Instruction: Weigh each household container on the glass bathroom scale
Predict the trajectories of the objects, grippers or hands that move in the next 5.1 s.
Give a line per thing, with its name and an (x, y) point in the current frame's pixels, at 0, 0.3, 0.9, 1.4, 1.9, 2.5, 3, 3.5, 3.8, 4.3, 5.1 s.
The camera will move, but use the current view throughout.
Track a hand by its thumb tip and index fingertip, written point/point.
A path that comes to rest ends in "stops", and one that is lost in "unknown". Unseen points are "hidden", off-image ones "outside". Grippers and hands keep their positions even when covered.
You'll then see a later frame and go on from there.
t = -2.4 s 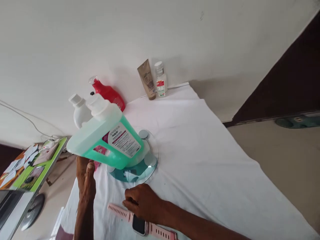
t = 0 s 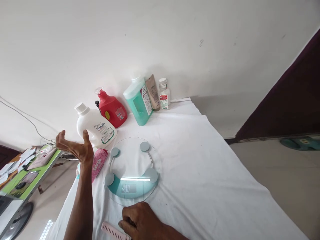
white detergent jug: (97, 129) (96, 129) (92, 122) (102, 149) (113, 142) (117, 137) (117, 137) (112, 145) (114, 142) (144, 102) (159, 101)
left hand: (89, 131)/(70, 130) (84, 128)/(83, 133) (83, 120)/(84, 129) (76, 152)/(77, 165) (87, 152)/(96, 159) (97, 192)/(95, 208) (98, 190)/(95, 207) (87, 160)/(99, 155) (96, 145)/(94, 159) (116, 94)/(127, 107) (144, 111)/(139, 113)
right hand: (121, 227)/(129, 231) (122, 227)/(132, 230) (121, 229)/(127, 230) (121, 225)/(130, 230) (120, 225)/(131, 228) (122, 221)/(132, 226) (122, 221)/(131, 227) (121, 223)/(133, 228) (119, 225)/(130, 226) (117, 227)/(127, 225) (123, 223)/(133, 225)

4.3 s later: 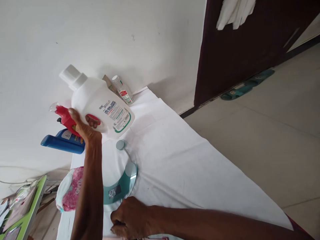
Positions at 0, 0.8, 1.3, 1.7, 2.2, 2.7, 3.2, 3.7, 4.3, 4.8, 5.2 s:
white detergent jug: (101, 107) (115, 99) stops
pink wet wipes pack: (70, 189) (70, 189) (70, 189) (71, 189) (101, 174) (111, 168) (111, 168) (111, 168) (108, 168) (115, 139) (138, 115)
left hand: (62, 110)/(83, 118) (103, 116)/(101, 118) (77, 190)/(49, 193) (67, 190)/(62, 196) (94, 180)/(86, 178) (71, 192)/(76, 181) (76, 194)/(84, 197) (78, 192)/(85, 195) (107, 174)/(94, 166) (107, 144)/(100, 143) (139, 115)/(129, 113)
right hand: (112, 238)/(122, 230) (117, 231)/(124, 227) (114, 230)/(125, 227) (114, 231)/(124, 227) (113, 232)/(124, 228) (114, 231)/(124, 229) (115, 231)/(124, 229) (114, 231)/(124, 231) (115, 232)/(125, 232) (116, 233)/(126, 227) (115, 237)/(124, 231)

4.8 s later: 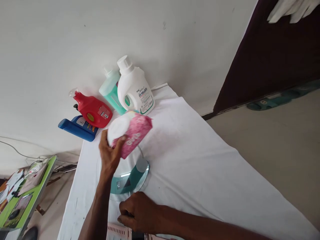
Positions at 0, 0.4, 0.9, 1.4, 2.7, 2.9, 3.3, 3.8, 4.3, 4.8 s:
pink wet wipes pack: (130, 132) (155, 111) (155, 114) stops
blue motor oil bottle: (80, 128) (80, 128) (80, 128) (81, 129) (107, 150) (107, 151) (107, 151) (107, 151) (107, 151) (108, 147)
left hand: (125, 135)/(116, 133) (157, 110)/(146, 107) (92, 123)/(70, 122) (82, 125)/(77, 127) (108, 156)/(105, 153) (73, 174)/(89, 159) (83, 179)/(91, 177) (87, 176)/(93, 176) (90, 175)/(86, 160) (112, 149)/(105, 146)
right hand: (122, 222)/(133, 219) (120, 224)/(130, 222) (122, 223)/(132, 219) (121, 222)/(130, 222) (120, 220)/(131, 223) (120, 221)/(130, 223) (120, 220)/(128, 224) (120, 220)/(128, 224) (120, 220)/(130, 223) (121, 223)/(131, 222)

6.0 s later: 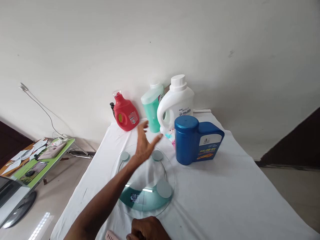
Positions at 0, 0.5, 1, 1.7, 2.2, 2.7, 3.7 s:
red detergent jug: (126, 113) (126, 113) (116, 115) (123, 153) (125, 151) (125, 151) (126, 154)
left hand: (161, 134)/(149, 121) (125, 111)/(122, 116) (116, 113)/(113, 121) (118, 162)/(107, 174) (99, 170)/(109, 168) (102, 180)/(106, 190) (113, 163)/(110, 176)

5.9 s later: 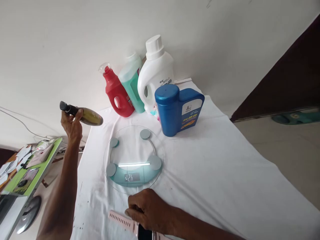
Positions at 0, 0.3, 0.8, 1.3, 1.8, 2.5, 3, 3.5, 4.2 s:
olive pump bottle: (86, 116) (107, 140) (119, 144) (119, 141) (119, 141) (117, 137) (143, 109) (148, 109) (149, 110)
left hand: (82, 110)/(75, 109) (98, 133)/(96, 128) (111, 145)/(108, 132) (91, 164)/(97, 164) (93, 163)/(98, 162) (123, 144)/(120, 144) (152, 114)/(146, 116) (156, 116)/(148, 118) (115, 90)/(114, 98)

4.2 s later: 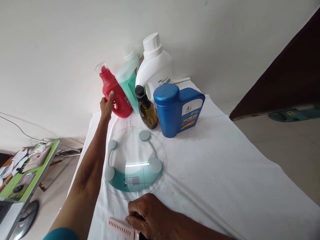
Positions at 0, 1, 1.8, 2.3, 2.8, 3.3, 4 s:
red detergent jug: (116, 95) (100, 143) (110, 147) (111, 144) stops
left hand: (112, 91)/(111, 99) (73, 154)/(80, 165) (70, 173)/(89, 164) (82, 171)/(94, 178) (91, 168)/(93, 181) (84, 171)/(93, 177) (94, 155)/(90, 164)

